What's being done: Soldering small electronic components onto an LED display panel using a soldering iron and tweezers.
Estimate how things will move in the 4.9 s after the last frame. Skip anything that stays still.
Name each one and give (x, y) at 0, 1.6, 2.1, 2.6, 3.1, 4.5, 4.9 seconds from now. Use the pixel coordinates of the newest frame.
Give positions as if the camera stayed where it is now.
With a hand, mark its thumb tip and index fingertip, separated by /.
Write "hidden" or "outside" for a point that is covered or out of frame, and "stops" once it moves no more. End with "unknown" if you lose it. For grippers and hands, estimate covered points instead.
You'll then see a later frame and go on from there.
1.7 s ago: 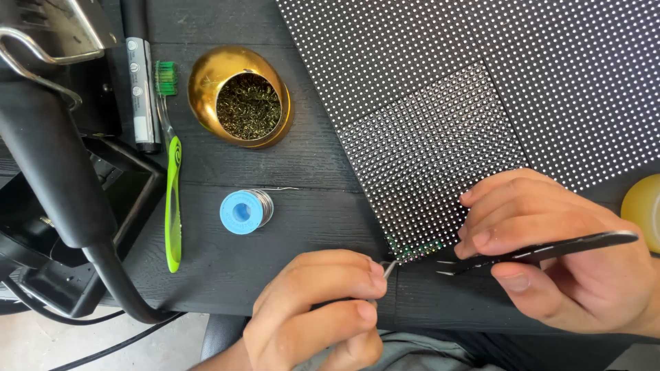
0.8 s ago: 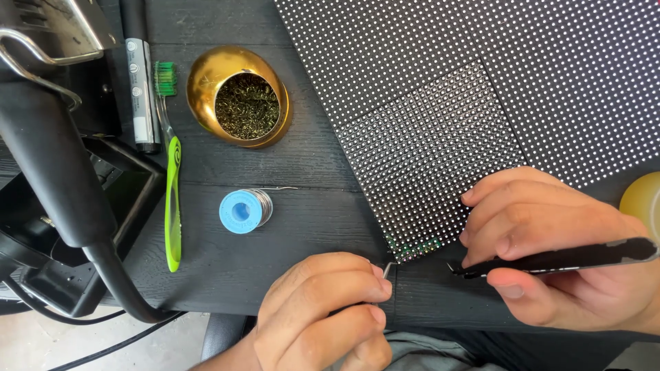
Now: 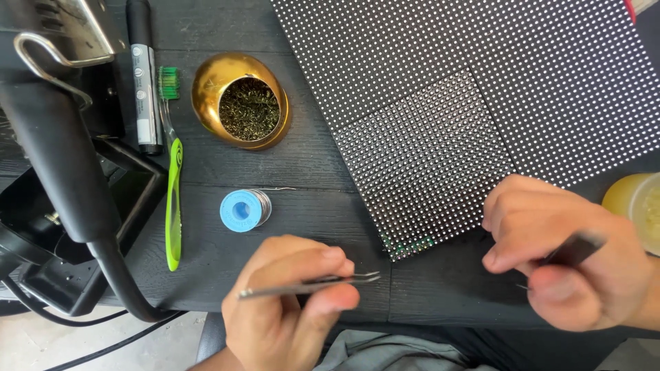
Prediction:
silver curved tweezers: (307, 285) (287, 302) (291, 287) (302, 289) (316, 286) (340, 293) (344, 292)
black curved tweezers: (562, 256) (440, 286) stops
left hand: (347, 297)/(331, 259) (320, 301)/(309, 279) (329, 285)/(316, 265) (345, 287)/(328, 265) (352, 275)/(337, 260) (364, 280)/(362, 273) (366, 282)/(365, 275)
right hand: (548, 275)/(495, 268) (608, 327)/(561, 332) (616, 330)/(587, 327) (614, 345)/(594, 346) (593, 336)/(553, 348) (576, 346)/(540, 334) (558, 341)/(530, 335)

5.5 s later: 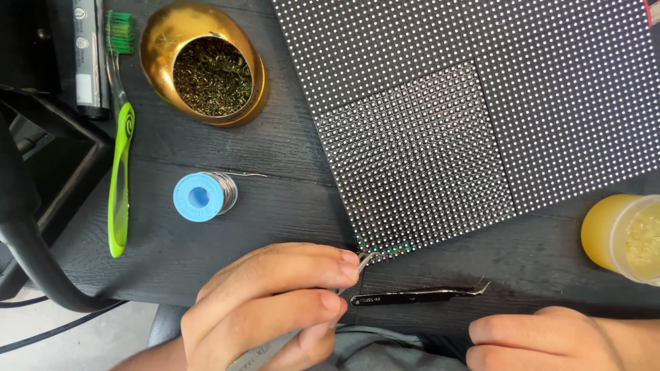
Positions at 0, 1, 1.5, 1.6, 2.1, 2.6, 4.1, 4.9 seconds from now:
silver curved tweezers: (304, 324) (269, 250) (285, 213) (288, 204) (301, 194) (290, 193) stops
left hand: (332, 313)/(332, 307) (263, 307)/(278, 293) (291, 353)/(330, 336) (299, 357)/(335, 350) outside/(345, 356) outside outside outside
right hand: (511, 347)/(496, 337) outside outside outside outside outside outside outside

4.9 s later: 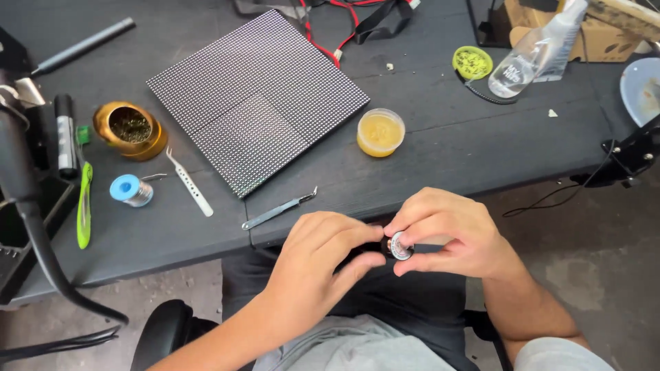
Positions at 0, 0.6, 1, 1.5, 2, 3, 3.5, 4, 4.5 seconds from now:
small copper wire spool with white label: (398, 245) (377, 235) (374, 232) (378, 222) (367, 230) (371, 241) (382, 239) (378, 241) (358, 224)
left hand: (381, 261)/(377, 233) (355, 242)/(352, 235) (347, 235)/(344, 237) (342, 236)/(335, 235) (340, 237)/(333, 242) (343, 248)/(332, 252) (332, 244)/(320, 249) (362, 261)/(343, 236) (340, 235)/(331, 228)
right hand: (394, 273)/(403, 243) (377, 241)/(370, 236) (357, 256)/(365, 230) (374, 240)/(381, 211) (374, 235)/(361, 218) (362, 248)/(357, 241) (379, 245)/(373, 243) (377, 251)/(368, 247) (375, 251)/(376, 233)

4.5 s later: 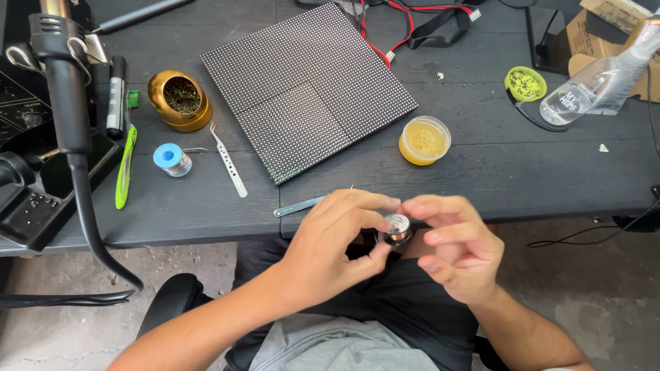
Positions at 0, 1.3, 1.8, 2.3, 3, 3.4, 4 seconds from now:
small copper wire spool with white label: (396, 229) (386, 233) (392, 239) (404, 253) (407, 254) (402, 245) (391, 234)
left hand: (391, 237)/(388, 228) (377, 245)/(381, 237) (387, 250)/(389, 240) (394, 264)/(401, 257) (395, 261)/(411, 253) (391, 251)/(401, 245) (387, 244)/(388, 236)
right hand: (425, 259)/(430, 241) (415, 238)/(414, 234) (414, 231)/(408, 230) (402, 237)/(408, 241) (412, 236)/(402, 243) (418, 224)/(396, 247) (444, 226)/(379, 215)

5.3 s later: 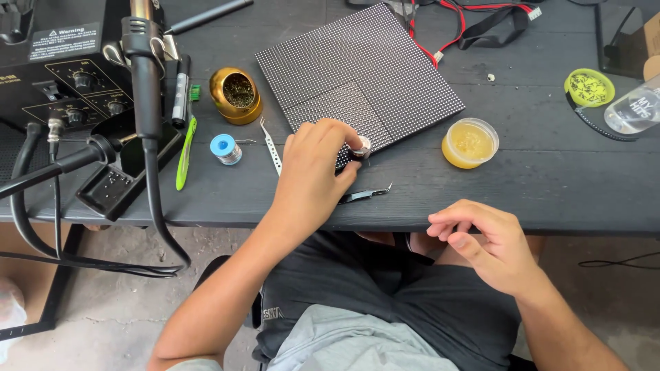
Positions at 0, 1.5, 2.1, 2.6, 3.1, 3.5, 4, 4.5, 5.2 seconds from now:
black curved tweezers: (361, 195) (361, 195) (361, 195) (361, 195) (361, 195) (361, 195) (359, 205) (240, 151) (234, 161)
blue solder spool: (226, 148) (378, 238) (455, 243) (448, 240) (450, 245) (465, 238) (479, 218) (457, 208) (428, 189)
left hand: (354, 166)/(356, 151) (355, 240)/(388, 212) (437, 260)/(450, 250) (427, 265)/(422, 276) (426, 252)/(420, 251) (384, 226)/(369, 209) (325, 216)/(331, 218) (220, 180)/(212, 178) (18, 193)/(30, 214)
right hand: (454, 232)/(432, 223) (441, 268)/(420, 222) (457, 265)/(440, 232) (453, 252)/(434, 224) (447, 261)/(453, 230) (461, 253)/(463, 234) (465, 224)/(469, 219) (438, 214)/(447, 210) (410, 196)/(415, 194)

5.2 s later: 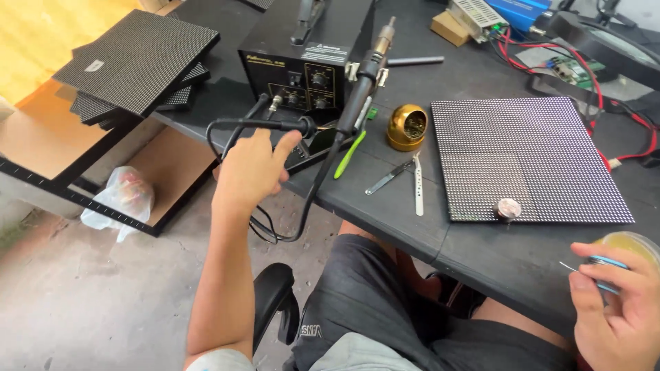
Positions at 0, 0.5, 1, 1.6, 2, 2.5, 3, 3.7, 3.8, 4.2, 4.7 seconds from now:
blue solder spool: (608, 274) (576, 250) (564, 228) (553, 215) (553, 214) (550, 214) (548, 213) (556, 215) (556, 213) (552, 212) (558, 216)
soldering iron with black handle: (289, 126) (219, 118) (393, 191) (457, 201) (466, 202) (467, 209) (458, 228) (464, 214) (463, 217) (473, 198) (470, 199)
left hand: (293, 135)/(280, 150) (202, 111)/(221, 110) (421, 150)/(419, 150) (461, 162)/(458, 156) (465, 162)/(466, 168) (474, 179)/(477, 188) (465, 215)/(473, 223) (470, 189)/(480, 205) (469, 195)/(478, 210) (463, 165)/(472, 162) (461, 156)/(462, 162)
right hand: (580, 273)/(588, 272) (549, 249)/(552, 250) (541, 230)/(541, 224) (534, 218)/(534, 212) (533, 217)/(533, 211) (529, 216)/(528, 211) (527, 216)/(527, 210) (537, 215)/(537, 212) (539, 213)/(536, 212) (539, 214)/(545, 204) (545, 210)/(543, 206)

